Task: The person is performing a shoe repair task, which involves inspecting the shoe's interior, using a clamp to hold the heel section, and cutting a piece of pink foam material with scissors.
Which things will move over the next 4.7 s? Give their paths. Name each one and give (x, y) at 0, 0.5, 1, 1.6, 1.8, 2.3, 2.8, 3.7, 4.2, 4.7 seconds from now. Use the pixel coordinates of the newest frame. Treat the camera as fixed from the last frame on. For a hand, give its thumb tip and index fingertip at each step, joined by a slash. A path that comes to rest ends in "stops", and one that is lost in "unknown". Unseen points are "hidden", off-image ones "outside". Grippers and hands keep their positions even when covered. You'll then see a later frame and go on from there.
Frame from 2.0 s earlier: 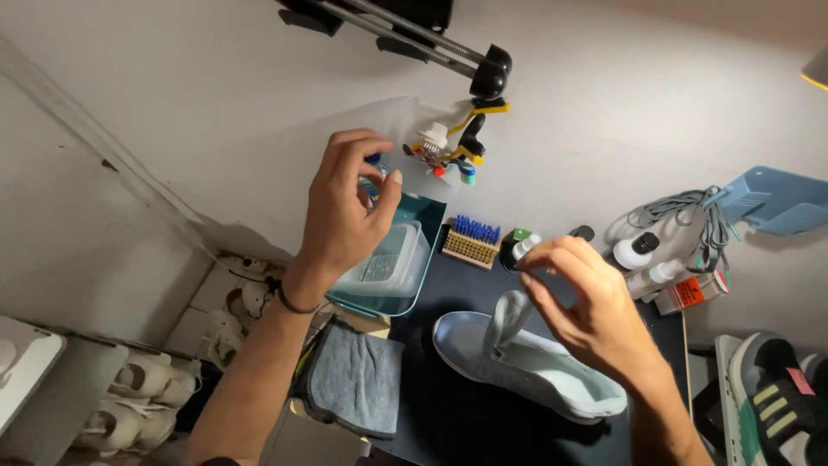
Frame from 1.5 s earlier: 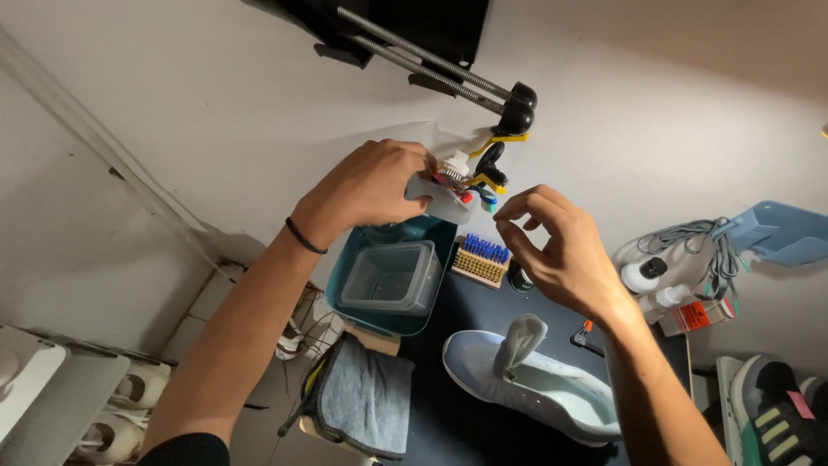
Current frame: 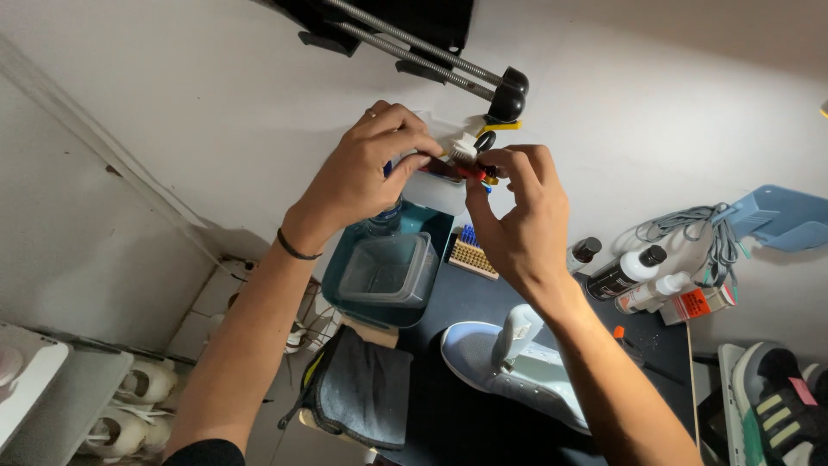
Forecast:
pink rounded sheet: (440, 166) (425, 165) (497, 284) (542, 261) (520, 256) (512, 258) (508, 255) (512, 251) (543, 260) (547, 265)
small black-handled scissors: (483, 145) (483, 145) (483, 145) (483, 145) (483, 145) (479, 158) (470, 158) (592, 237) (577, 288) (581, 295)
left hand: (426, 156)/(437, 157) (403, 176)/(416, 179) (472, 286)/(469, 278) (539, 265)/(534, 258) (512, 265)/(504, 258) (502, 266)/(495, 260) (498, 261)/(493, 256) (507, 257)/(503, 251) (545, 267)/(538, 253) (573, 277)/(561, 258)
right hand: (474, 177)/(481, 159) (481, 194)/(488, 156) (523, 292)/(521, 283) (574, 268)/(578, 258) (564, 201)/(559, 203) (501, 160)/(482, 145) (494, 158)/(484, 149) (641, 215)/(635, 211) (617, 288)/(608, 293) (600, 318)/(616, 308)

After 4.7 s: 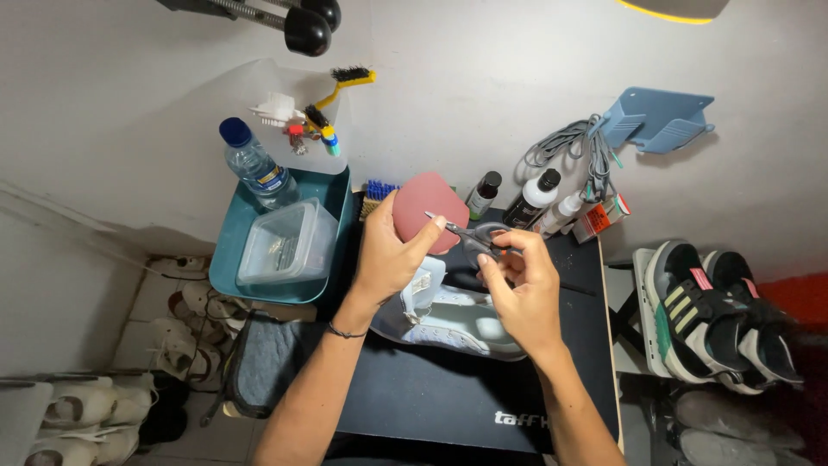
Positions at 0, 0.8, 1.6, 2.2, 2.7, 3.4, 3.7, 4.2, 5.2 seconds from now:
pink rounded sheet: (430, 212) (446, 205) (445, 205) (443, 204) (444, 210) (451, 212) (450, 214) (451, 213) (421, 212)
small black-handled scissors: (474, 236) (493, 264) (490, 259) (484, 259) (483, 257) (480, 252) (479, 253) (480, 260) (487, 235)
left hand: (446, 222)/(435, 203) (463, 217)/(456, 189) (461, 216)/(450, 191) (461, 217)/(452, 190) (459, 225)/(457, 204) (474, 223)/(484, 206) (474, 230)/(482, 213) (473, 227)/(483, 211) (434, 217)/(434, 202)
right hand: (486, 256)/(499, 244) (481, 285)/(485, 275) (476, 272)/(485, 275) (470, 273)/(482, 278) (467, 270)/(479, 277) (466, 259)/(471, 273) (465, 259)/(470, 273) (464, 255)/(472, 273) (482, 250)/(496, 241)

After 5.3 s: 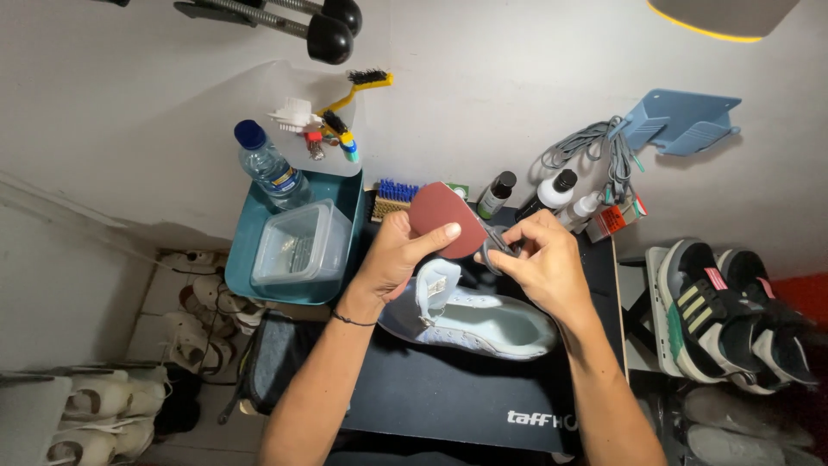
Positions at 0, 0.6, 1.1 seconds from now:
pink rounded sheet: (446, 220) (445, 213) (421, 203)
small black-handled scissors: (494, 241) (483, 242) (468, 221)
left hand: (463, 230)/(462, 212) (454, 226)/(447, 232) (436, 207)/(431, 198)
right hand: (492, 257)/(502, 242) (470, 254)/(488, 238) (484, 225)/(484, 214)

